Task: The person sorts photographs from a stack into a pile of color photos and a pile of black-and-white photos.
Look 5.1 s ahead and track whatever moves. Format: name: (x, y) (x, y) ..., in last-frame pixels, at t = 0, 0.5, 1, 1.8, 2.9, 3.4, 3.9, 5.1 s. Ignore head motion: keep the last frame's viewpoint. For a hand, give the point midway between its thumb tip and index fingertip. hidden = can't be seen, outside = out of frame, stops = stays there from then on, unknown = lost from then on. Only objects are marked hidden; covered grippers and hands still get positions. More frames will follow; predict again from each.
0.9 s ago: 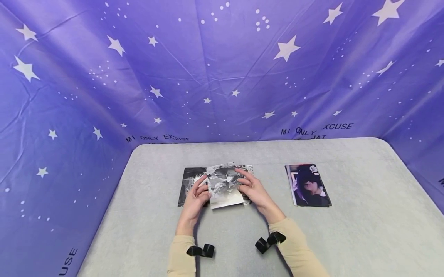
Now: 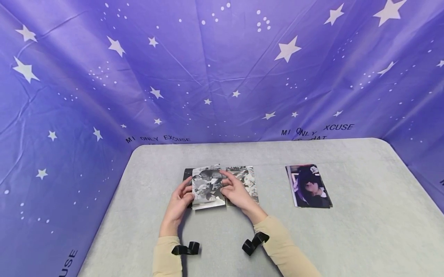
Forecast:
black-and-white photo with dark gray figures: (207, 186) (198, 186) (197, 188) stops
left hand: (195, 187) (186, 188) (184, 188) (182, 186) (195, 184) (207, 186) (220, 186) (224, 187)
right hand: (223, 182) (214, 182) (213, 185) (213, 188) (243, 184) (255, 182) (261, 181) (259, 184)

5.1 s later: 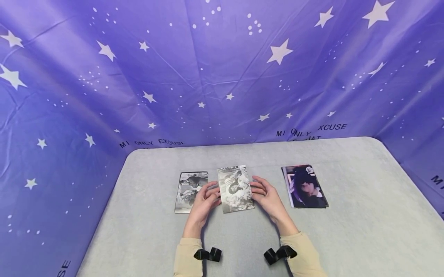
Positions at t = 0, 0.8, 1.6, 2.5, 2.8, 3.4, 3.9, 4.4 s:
light black-and-white photo with a dark curved figure: (236, 189) (228, 192) (212, 194) (201, 195) (198, 195) (191, 195) stops
left hand: (220, 190) (216, 193) (202, 196) (190, 197) (188, 197) (182, 196) stops
right hand: (255, 186) (243, 193) (228, 193) (215, 195) (212, 195) (206, 193) stops

